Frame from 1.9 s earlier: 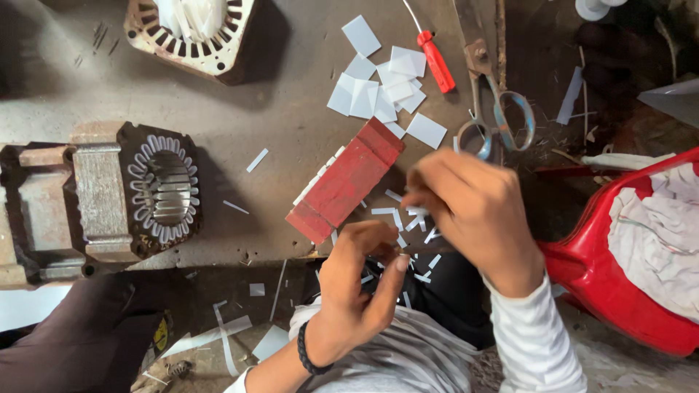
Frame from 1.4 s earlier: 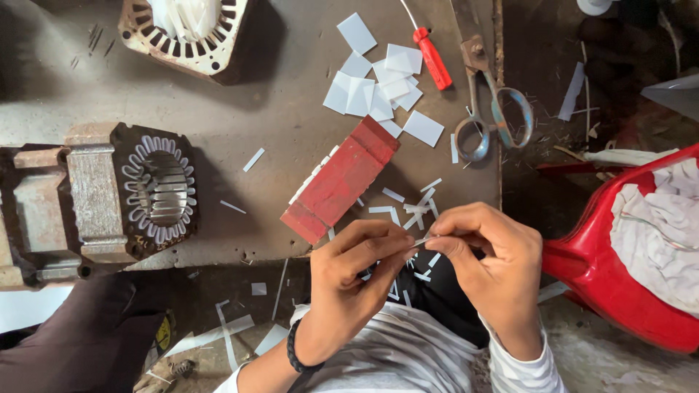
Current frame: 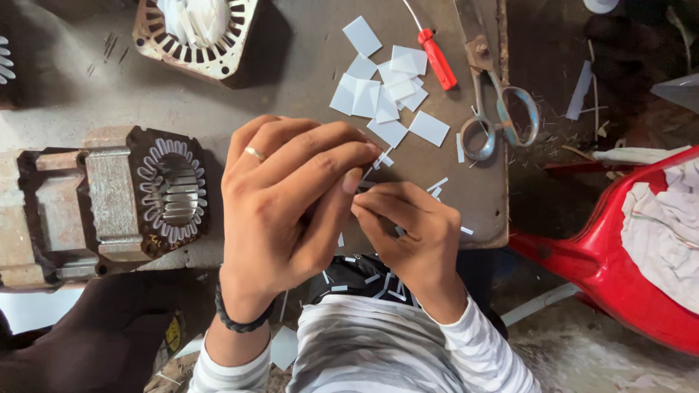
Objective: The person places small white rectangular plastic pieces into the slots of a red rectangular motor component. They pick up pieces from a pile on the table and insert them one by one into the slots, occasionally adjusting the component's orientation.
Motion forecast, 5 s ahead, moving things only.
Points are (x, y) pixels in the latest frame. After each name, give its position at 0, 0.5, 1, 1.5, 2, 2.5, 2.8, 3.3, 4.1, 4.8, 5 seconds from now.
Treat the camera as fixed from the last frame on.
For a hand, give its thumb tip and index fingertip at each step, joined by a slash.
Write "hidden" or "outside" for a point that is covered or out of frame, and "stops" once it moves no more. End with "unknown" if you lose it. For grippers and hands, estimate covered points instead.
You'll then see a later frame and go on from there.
red motor stator core: (355, 175) (352, 171) (361, 152) (325, 190) (339, 175) (339, 175) (339, 175) (339, 175) (339, 175) (361, 165) (358, 166)
white plastic insulation piece: (388, 130) (388, 130) (388, 130) (390, 150) (412, 201) (420, 261) (414, 266) (374, 255) (410, 257) (364, 196) (355, 192)
left hand: (350, 170)/(369, 148) (345, 170)/(364, 151) (343, 182)/(359, 156) (362, 160)/(375, 141) (334, 287)/(320, 288) (413, 273)/(410, 256) (402, 274)/(404, 261) (353, 265)/(359, 263) (406, 271)/(412, 272) (366, 160)/(377, 134) (350, 167)/(366, 138)
right hand: (360, 203)/(362, 194) (356, 217)/(367, 198) (345, 186)/(375, 180) (386, 196)/(396, 156) (404, 209)/(431, 194) (432, 255)/(441, 245) (435, 255)/(433, 256) (406, 271)/(395, 217) (431, 264)/(423, 251) (372, 201)/(375, 189) (364, 193)/(367, 183)

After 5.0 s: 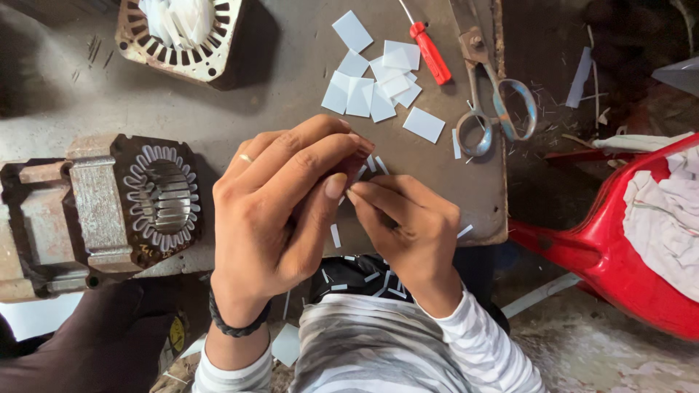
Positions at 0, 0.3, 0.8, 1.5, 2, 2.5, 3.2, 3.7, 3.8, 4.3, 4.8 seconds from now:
red motor stator core: (349, 166) (348, 164) (347, 166) (353, 158) (329, 178) (329, 178) (329, 178) (324, 162) (323, 158) (319, 151) (326, 163)
white plastic insulation piece: (424, 124) (424, 124) (424, 124) (424, 124) (403, 216) (404, 254) (397, 225) (349, 182) (352, 176) (357, 182) hidden
left hand: (338, 170)/(354, 139) (337, 170)/(352, 140) (331, 169)/(352, 138) (356, 159)/(365, 125) (389, 278)/(371, 240) (391, 265)/(390, 249) (334, 265)/(325, 248) (291, 198)/(257, 146) (287, 197)/(256, 147) (268, 191)/(268, 143) (290, 212)/(276, 160)
right hand: (357, 193)/(359, 182) (360, 207)/(369, 185) (357, 193)/(381, 178) (415, 137)/(437, 111) (430, 201)/(417, 202) (427, 235)/(426, 237) (413, 221)/(414, 211) (362, 184)/(364, 176) (364, 178)/(367, 169) (361, 190)/(366, 174) (349, 170)/(383, 147)

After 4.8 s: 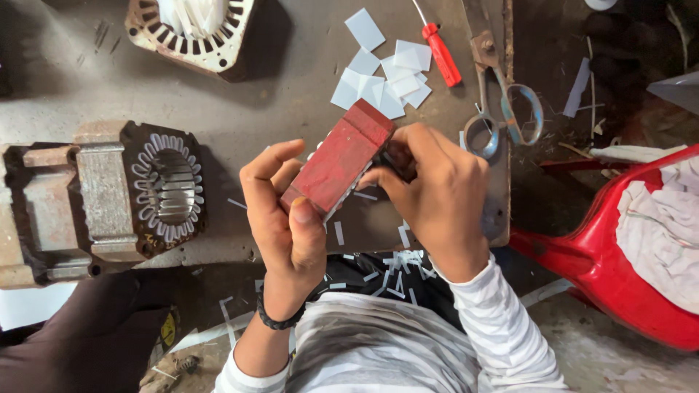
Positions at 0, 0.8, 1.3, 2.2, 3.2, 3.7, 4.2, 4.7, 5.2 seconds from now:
red motor stator core: (337, 160) (342, 175) (342, 175) (342, 175) (345, 164) (348, 142) (353, 145) (342, 141) (347, 166)
white plastic insulation piece: hidden (419, 176) (410, 173) (421, 250) (370, 180) (371, 167) (377, 174) hidden hidden
white plastic insulation piece: hidden (443, 147) (435, 155) stops
left hand: (305, 206)/(289, 156) (291, 275)/(224, 247) (384, 262)/(383, 247) (409, 264)/(410, 246) (336, 223)/(304, 151) (343, 191)/(311, 138) (352, 195)/(316, 139) (326, 186)/(304, 133) (336, 226)/(305, 154)
right hand: (359, 169)/(394, 147) (426, 196)/(422, 168) (415, 189)/(405, 152) (437, 235)/(445, 236) (382, 181)/(386, 175) (382, 174)/(388, 161) (380, 179)/(389, 164) (371, 160)/(426, 123) (439, 172)/(464, 157)

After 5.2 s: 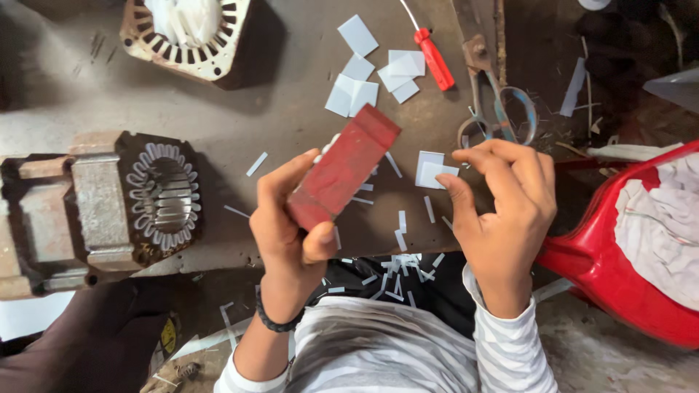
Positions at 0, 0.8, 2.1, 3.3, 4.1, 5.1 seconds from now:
red motor stator core: (343, 168) (338, 176) (338, 176) (357, 154) (361, 152) (324, 203)
white plastic insulation piece: (441, 176) (416, 211) (410, 250) (373, 185) (379, 187) hidden
white plastic insulation piece: (428, 165) (428, 165) (428, 165) (428, 165) (428, 165) (403, 211)
left hand: (331, 229)/(301, 157) (403, 265)/(387, 228) (394, 254)/(397, 254) (344, 208)/(338, 170) (344, 198)/(340, 167) (282, 269)/(245, 204)
right hand: (435, 173)/(460, 157) (427, 195)/(435, 191) (429, 241)/(419, 227) (382, 185)/(387, 177) (382, 196)/(393, 169) (382, 249)/(405, 192)

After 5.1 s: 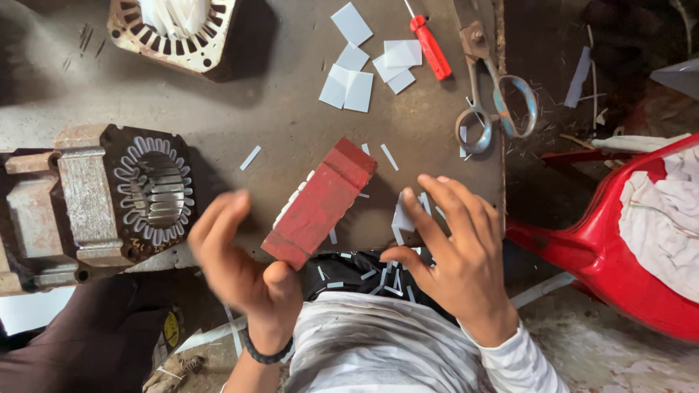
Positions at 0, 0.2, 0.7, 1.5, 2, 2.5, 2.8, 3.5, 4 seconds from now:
red motor stator core: (319, 204) (319, 204) (319, 204) (319, 204) (319, 204) (348, 182) (363, 167) (367, 161) (367, 159)
white plastic insulation piece: (404, 214) (406, 219) (422, 258) (388, 274) (392, 241) (369, 206) (374, 204) (384, 200) hidden
left hand: (279, 275)/(242, 206) (317, 330)/(303, 301) (410, 266)/(410, 256) (375, 284)/(382, 284) (253, 294)/(244, 242) (341, 215)/(324, 207) (362, 185)/(341, 194) (368, 180)/(335, 176) (368, 176)/(330, 155)
right hand: (383, 250)/(406, 192) (385, 242)/(394, 213) (444, 249)/(460, 226) (422, 273)/(401, 263) (403, 239)/(412, 232) (378, 208)/(380, 196) (387, 193)/(389, 180) (377, 205)/(387, 182) (379, 206)/(393, 180)

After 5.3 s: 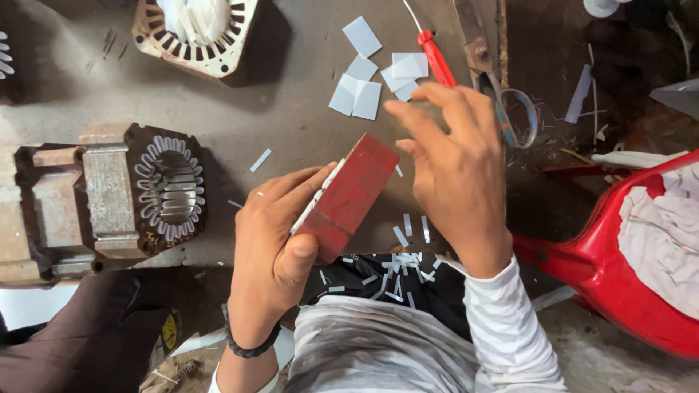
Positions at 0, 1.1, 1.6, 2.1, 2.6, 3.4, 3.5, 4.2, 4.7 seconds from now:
red motor stator core: (345, 199) (334, 208) (324, 214) (324, 214) (324, 214) (336, 215) (342, 202) (369, 168) (365, 170)
white plastic insulation piece: (367, 100) (429, 132) (412, 282) (412, 263) (412, 280) (390, 244) (386, 234) hidden hidden
left hand: (310, 241)/(335, 165) (266, 234)/(300, 203) (382, 280)/(409, 273) (407, 274)/(404, 252) (402, 285)/(404, 279) (296, 285)/(318, 234) (311, 275)/(325, 233) (372, 190)/(343, 166) (371, 186)/(345, 152)
right hand: (403, 144)/(394, 104) (426, 151)/(438, 145) (435, 280)/(434, 274) (431, 252)/(438, 246) (434, 266)/(435, 264) (404, 236)/(412, 230) (399, 229)/(409, 223) (386, 193)/(391, 175) (382, 202)/(386, 182)

